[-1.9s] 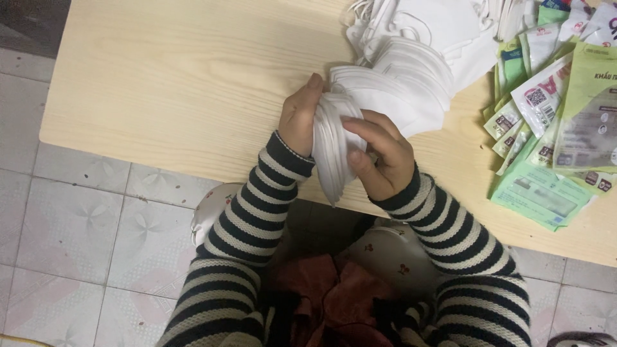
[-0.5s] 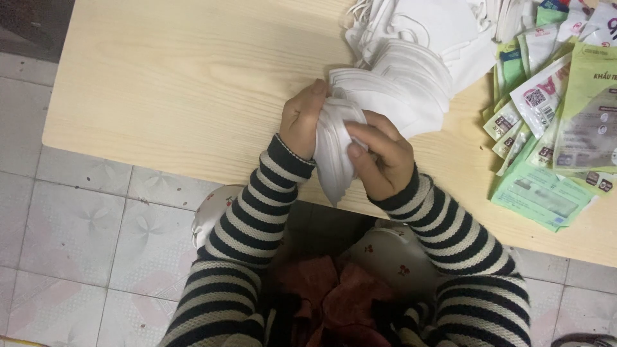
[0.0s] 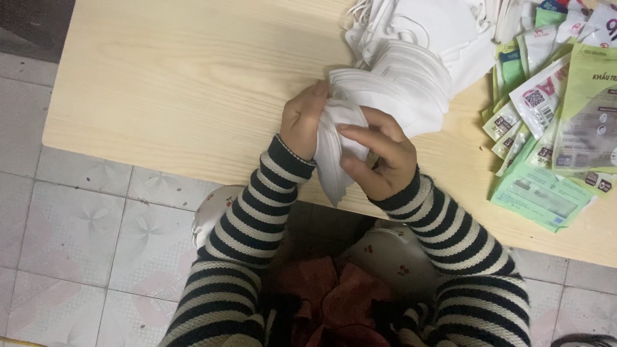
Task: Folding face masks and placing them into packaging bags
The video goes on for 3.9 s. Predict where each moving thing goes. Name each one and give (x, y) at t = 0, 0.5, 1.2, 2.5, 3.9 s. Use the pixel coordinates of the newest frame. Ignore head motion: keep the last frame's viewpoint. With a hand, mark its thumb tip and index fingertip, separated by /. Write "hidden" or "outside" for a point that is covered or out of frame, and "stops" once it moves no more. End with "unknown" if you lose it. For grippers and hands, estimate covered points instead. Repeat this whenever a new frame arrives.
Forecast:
stack of white face masks: (336, 147) (337, 147) (337, 147) (337, 146) (316, 139)
left hand: (322, 86)/(338, 96) (322, 91)/(340, 98) (318, 83)/(335, 94) (321, 86)/(339, 101) (316, 153)/(304, 130)
right hand: (345, 157)/(344, 129) (340, 159)/(343, 126) (355, 144)/(357, 116) (341, 157)/(347, 118) (326, 155)/(346, 102)

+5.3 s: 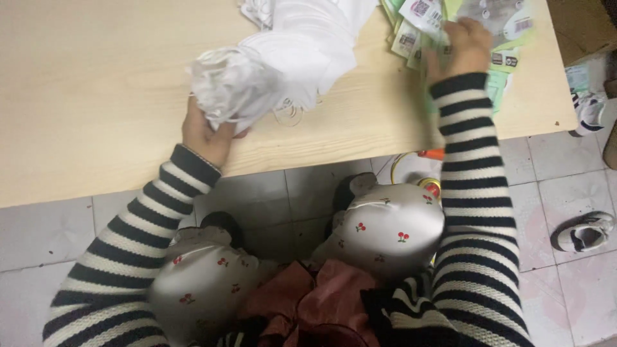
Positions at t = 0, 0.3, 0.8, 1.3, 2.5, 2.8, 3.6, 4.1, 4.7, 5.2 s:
stack of white face masks: (234, 87) (218, 81) (140, 70) (139, 81) (73, 91) outside (311, 26) (285, 48) (232, 96) (228, 99)
green and clear packaging bag: (496, 17) (491, 14) outside hidden (342, 54) (165, 123) (175, 93) (172, 109) (172, 105) (169, 100)
left hand: (238, 113)/(222, 86) (223, 105)/(198, 80) (157, 93)/(134, 76) (153, 101)/(132, 83) (98, 103)/(72, 92) (35, 119)/(15, 109) (216, 88)/(207, 77) (215, 103)/(210, 83) (199, 105)/(202, 103) (200, 108)/(189, 74)
right hand: (431, 47)/(444, 27) (469, 69)/(472, 67) (498, 20)/(505, 11) unknown

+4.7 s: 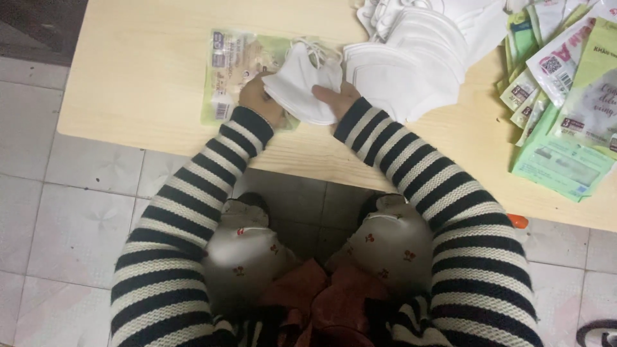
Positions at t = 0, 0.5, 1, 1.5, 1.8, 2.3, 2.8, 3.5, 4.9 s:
stack of white face masks: (307, 85) (303, 87) (277, 102) (273, 149) (200, 95) (188, 93) stops
green and clear packaging bag: (246, 77) (251, 76) (281, 93) (284, 140) (205, 80) (196, 85) stops
small bunch of white face masks: hidden hidden hidden hidden hidden (380, 87) (371, 131) (358, 126) (366, 144)
white folded face mask: hidden hidden hidden hidden hidden hidden (382, 74) (419, 75) hidden
left hand: (270, 84)/(273, 83) (276, 91)/(275, 54) (342, 133)/(353, 106) (265, 94)/(264, 101) (151, 57)/(150, 65) (339, 115)/(335, 94) (351, 119)/(366, 111) (338, 108)/(348, 104) (344, 121)/(358, 122)
right hand: (313, 86)/(316, 89) (304, 90)/(309, 79) (299, 96)/(294, 95) (312, 97)/(309, 108) (383, 77)/(390, 60) (394, 89)/(402, 86) (396, 93)/(397, 94) (444, 71)/(449, 70) (394, 86)/(404, 74)

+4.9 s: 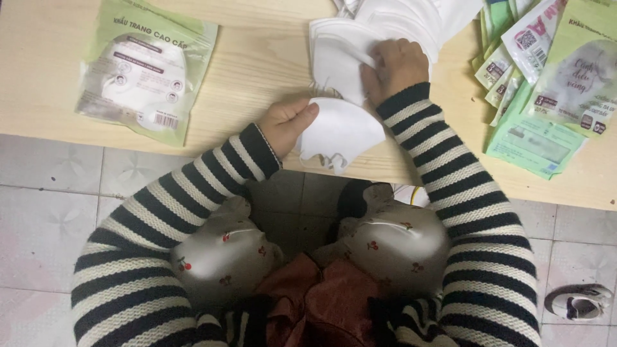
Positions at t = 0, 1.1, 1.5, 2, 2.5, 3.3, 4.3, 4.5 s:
small bunch of white face masks: (339, 130) (335, 106) (335, 106) (330, 104) (330, 105) (336, 139) (355, 119) (354, 118)
white folded face mask: (347, 56) (343, 96) (341, 99) (338, 90) (335, 102) hidden hidden hidden
white folded face mask: hidden (347, 40) (347, 40) (347, 40) (347, 40) (337, 53) hidden hidden
left hand: (315, 106)/(330, 106) (301, 73)/(322, 76) (303, 73)/(324, 78) (307, 75)/(318, 72) (307, 80)/(317, 70) (316, 115)/(331, 103) (334, 97)/(347, 87) (333, 97)/(345, 86)
right hand: (367, 66)/(377, 52) (369, 78)/(372, 77) (364, 80)/(369, 81) (378, 72)/(375, 66) (370, 79)/(367, 84) (360, 52)/(368, 45) (406, 73)/(428, 49) (404, 72)/(420, 57)

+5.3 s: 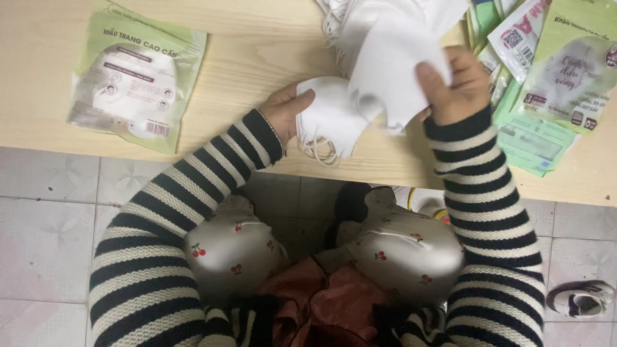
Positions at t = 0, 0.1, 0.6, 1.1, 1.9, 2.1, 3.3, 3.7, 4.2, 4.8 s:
white folded face mask: (397, 69) (366, 100) (341, 111) hidden hidden hidden hidden hidden hidden hidden
white folded face mask: hidden hidden (383, 58) (383, 58) (383, 58) (376, 65) (341, 112) hidden hidden hidden
white folded face mask: hidden hidden hidden hidden hidden hidden (382, 55) (382, 55) (381, 58) (417, 44)
left hand: (313, 94)/(325, 84) (315, 90)/(326, 82) (317, 81)/(331, 79) (314, 92)/(326, 80) (314, 90)/(325, 79) (314, 91)/(326, 79) (321, 92)/(328, 83) (315, 95)/(328, 80) stops
right hand: (418, 67)/(424, 70) (383, 86)/(390, 89) (347, 105)/(355, 105) (385, 71)/(421, 38) (407, 71)/(413, 41) (396, 73)/(402, 57) (359, 92)/(361, 93) (393, 72)/(418, 48) (402, 72)/(415, 53) (453, 49)/(458, 53)

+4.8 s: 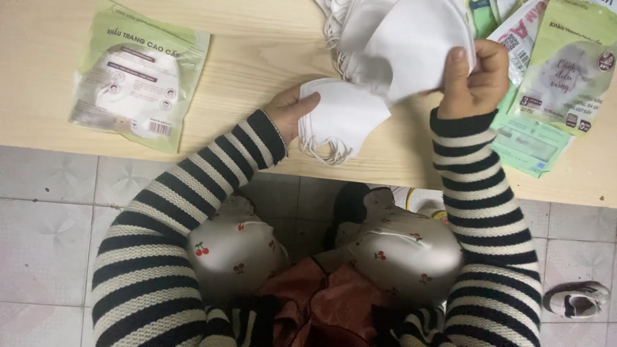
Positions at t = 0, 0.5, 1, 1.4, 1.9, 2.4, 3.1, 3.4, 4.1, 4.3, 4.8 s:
white folded face mask: (419, 46) (349, 109) hidden hidden hidden hidden hidden hidden hidden hidden hidden
white folded face mask: hidden (387, 60) (387, 60) (387, 60) (406, 75) (351, 116) hidden hidden hidden hidden hidden
white folded face mask: hidden hidden hidden hidden hidden (382, 52) (382, 52) (406, 42) (353, 113) (353, 114) hidden
left hand: (318, 95)/(331, 83) (321, 86)/(329, 81) (320, 99)/(332, 83) (319, 99)/(329, 83) (319, 98)/(330, 88) (330, 98)/(332, 89) (322, 101)/(330, 86) (322, 102)/(329, 87) (328, 93)/(329, 87) (329, 102)/(329, 85) (322, 104)/(325, 80)
right hand: (454, 52)/(458, 55) (370, 98)/(374, 101) (398, 76)/(410, 60) (406, 72)/(437, 48) (440, 64)/(444, 61) (372, 95)/(373, 91) (396, 66)/(428, 38) (432, 48)/(440, 54) (376, 106)/(381, 102) (383, 90)/(389, 94) (391, 68)/(416, 53)

